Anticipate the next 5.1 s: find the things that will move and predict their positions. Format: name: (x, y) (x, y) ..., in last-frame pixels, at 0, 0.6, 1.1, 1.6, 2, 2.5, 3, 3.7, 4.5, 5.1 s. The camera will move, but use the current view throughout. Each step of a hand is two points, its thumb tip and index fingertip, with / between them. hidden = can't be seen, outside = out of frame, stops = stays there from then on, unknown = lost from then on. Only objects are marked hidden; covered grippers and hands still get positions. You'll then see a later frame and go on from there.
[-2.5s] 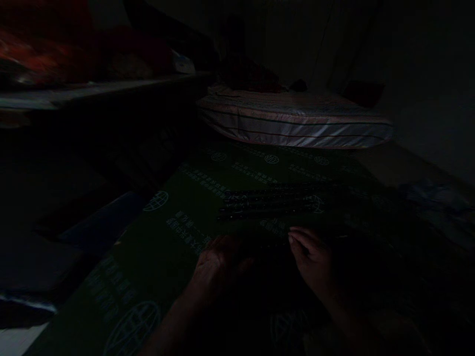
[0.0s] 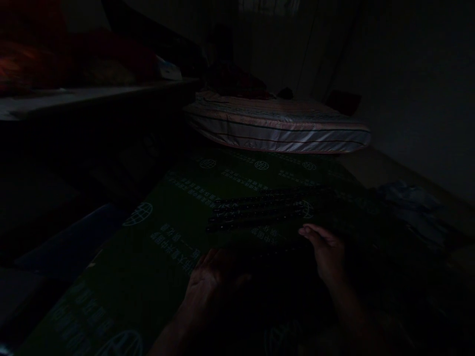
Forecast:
black keycap: hidden hidden hidden hidden hidden hidden hidden (264, 193) (260, 194) (262, 241)
right hand: (305, 228)/(305, 226) (316, 225)/(315, 223) (317, 224)/(316, 222) (316, 225)/(315, 222) (316, 227)/(316, 224) (312, 230)/(312, 226) (280, 231)/(275, 232) (265, 193)/(262, 194) (261, 196)/(259, 196) (265, 245)/(261, 244)

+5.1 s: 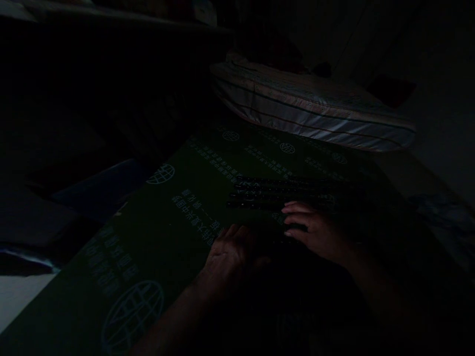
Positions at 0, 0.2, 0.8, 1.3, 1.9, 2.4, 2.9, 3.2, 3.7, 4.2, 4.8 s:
black keycap: (284, 225) (283, 243) (278, 245) (278, 247) (278, 245) hidden hidden hidden hidden hidden hidden
right hand: (287, 230)/(283, 228) (286, 255)/(282, 254) (283, 255)/(279, 254) (283, 256)/(278, 258) (283, 263)/(277, 255) (281, 271)/(278, 256) (286, 273)/(281, 260) (286, 273)/(280, 259) (290, 270)/(285, 258) (295, 263)/(287, 252) (300, 259)/(295, 244)

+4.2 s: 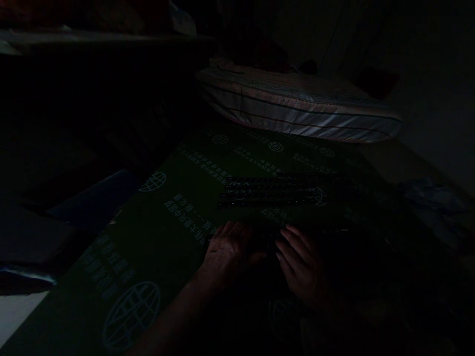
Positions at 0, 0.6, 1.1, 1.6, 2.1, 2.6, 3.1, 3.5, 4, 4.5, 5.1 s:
right hand: (283, 254)/(275, 245) (287, 251)/(281, 237) (289, 248)/(284, 234) (292, 248)/(286, 232) (294, 246)/(288, 231) (296, 242)/(289, 229) (290, 198)/(285, 196) (284, 175)/(281, 177) (280, 175)/(277, 174) stops

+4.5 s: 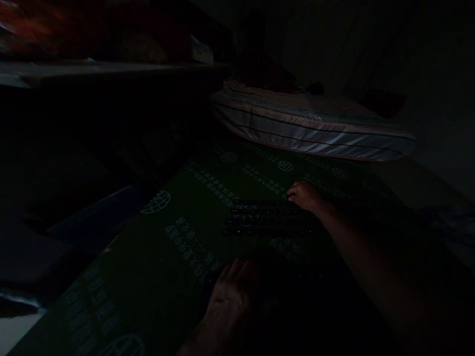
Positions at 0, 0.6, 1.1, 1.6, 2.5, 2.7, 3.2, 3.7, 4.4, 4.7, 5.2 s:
black keycap: (289, 198) (289, 197) (295, 209) (294, 275) (290, 276) (289, 277) (289, 279) (291, 279) (292, 277) hidden hidden
left hand: (268, 297)/(264, 281) (267, 297)/(265, 283) (274, 297)/(263, 281) (277, 298)/(265, 280) stops
right hand: (291, 199)/(287, 197) (290, 200)/(289, 199) (294, 215)/(293, 212) (299, 291)/(293, 290) (296, 294)/(292, 295) (296, 293)/(291, 295) (296, 295)/(291, 297) (297, 294)/(292, 296) (298, 309)/(291, 292) (295, 315)/(290, 292) (297, 314)/(292, 293)

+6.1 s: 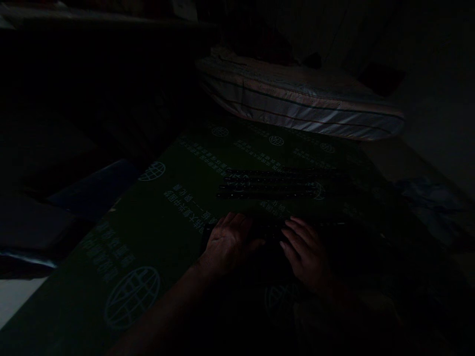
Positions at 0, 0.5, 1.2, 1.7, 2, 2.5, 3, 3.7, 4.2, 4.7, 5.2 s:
right hand: (286, 244)/(279, 233) (298, 234)/(290, 225) stops

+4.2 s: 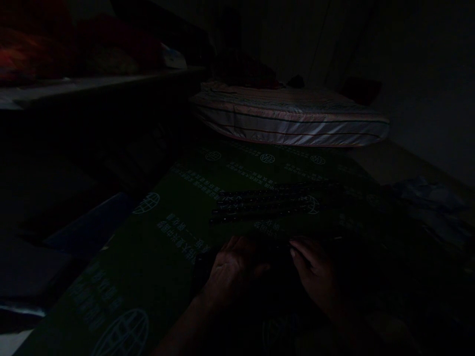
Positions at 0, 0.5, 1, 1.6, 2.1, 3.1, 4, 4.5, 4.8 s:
right hand: (295, 253)/(288, 244) (295, 253)/(288, 245) (294, 253)/(288, 245) (294, 253)/(288, 245) (293, 253)/(288, 245) (280, 186)/(278, 185) (277, 188)/(276, 188) stops

